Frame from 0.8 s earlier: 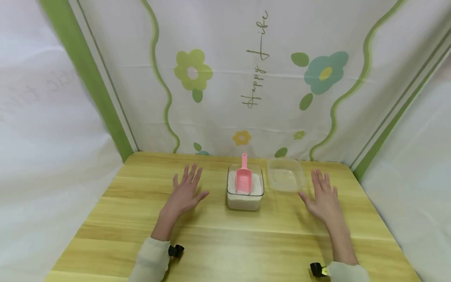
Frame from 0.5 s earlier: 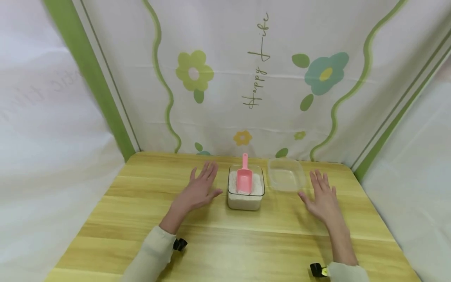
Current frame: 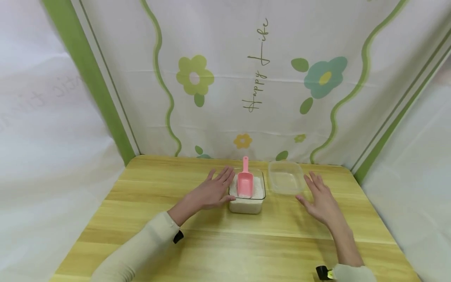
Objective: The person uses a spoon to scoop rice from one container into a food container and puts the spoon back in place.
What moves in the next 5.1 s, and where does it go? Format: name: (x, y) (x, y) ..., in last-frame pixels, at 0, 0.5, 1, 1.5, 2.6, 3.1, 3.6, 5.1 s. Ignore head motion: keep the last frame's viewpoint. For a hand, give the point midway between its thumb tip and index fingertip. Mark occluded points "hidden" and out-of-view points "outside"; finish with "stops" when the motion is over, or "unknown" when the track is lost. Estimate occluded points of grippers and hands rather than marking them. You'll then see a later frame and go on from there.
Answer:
pink plastic scoop: (245, 180) (245, 180) (245, 180) (244, 180) (250, 185) (255, 177) (255, 172) (254, 183)
right hand: (302, 187) (289, 180) (260, 164) (243, 164) (259, 175) (269, 166) (266, 164) (265, 185)

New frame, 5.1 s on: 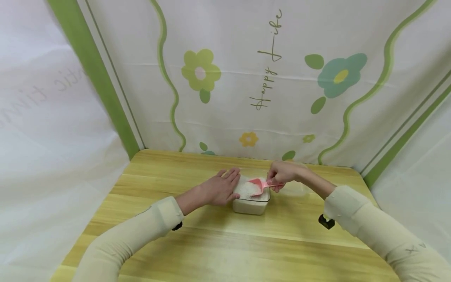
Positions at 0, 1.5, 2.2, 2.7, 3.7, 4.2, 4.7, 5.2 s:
pink plastic scoop: (259, 186) (266, 180) (279, 176) (292, 173) (308, 174) stops
right hand: (271, 188) (281, 186) (294, 183) (307, 181) (323, 181) stops

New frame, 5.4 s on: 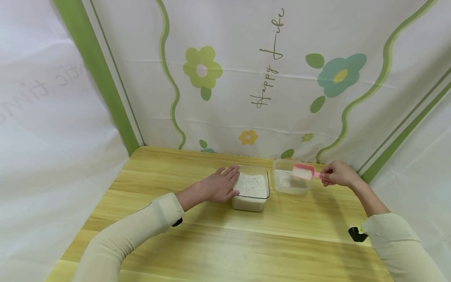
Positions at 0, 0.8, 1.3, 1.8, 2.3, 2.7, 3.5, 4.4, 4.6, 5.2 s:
pink plastic scoop: (308, 172) (305, 172) (304, 170) (306, 165) (286, 164) (271, 167) (265, 174) (256, 177) (257, 178) (259, 184)
right hand: (322, 179) (321, 177) (319, 175) (321, 173) (304, 168) (287, 167) (277, 168) (262, 170) (265, 172) (273, 183)

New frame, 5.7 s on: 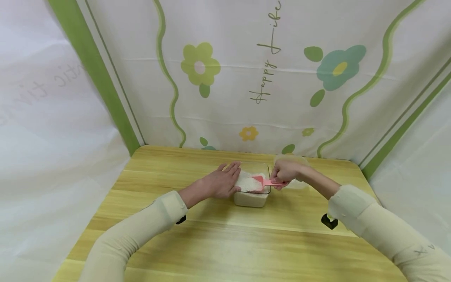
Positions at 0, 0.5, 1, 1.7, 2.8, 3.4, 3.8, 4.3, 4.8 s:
pink plastic scoop: (260, 183) (261, 182) (263, 179) (266, 175) (287, 168) (299, 167) (307, 168) (309, 169) (311, 170)
right hand: (276, 186) (279, 188) (278, 186) (281, 183) (304, 177) (316, 178) (323, 177) (325, 178) (327, 178)

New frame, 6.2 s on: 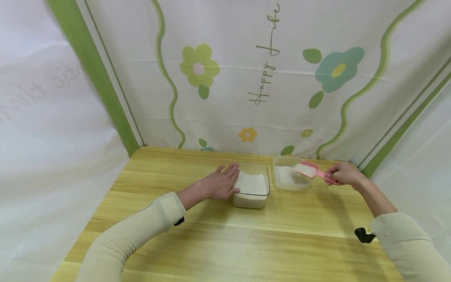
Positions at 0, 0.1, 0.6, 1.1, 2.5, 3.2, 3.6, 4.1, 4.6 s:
right hand: (328, 178) (328, 178) (332, 178) (332, 179) (330, 175) (328, 176) (326, 175) (327, 174) (322, 170)

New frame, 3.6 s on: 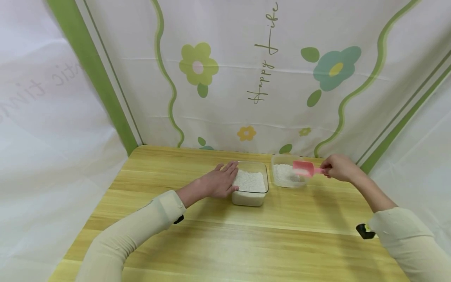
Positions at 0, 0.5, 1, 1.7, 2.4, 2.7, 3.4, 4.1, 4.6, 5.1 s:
pink plastic scoop: (308, 169) (307, 170) (302, 163) (273, 163) (253, 166) (249, 171) (257, 181) (257, 182) (259, 180) (263, 175)
right hand: (324, 173) (325, 172) (320, 167) (293, 165) (270, 162) (261, 168) (265, 180) (275, 184) (279, 183) (280, 180)

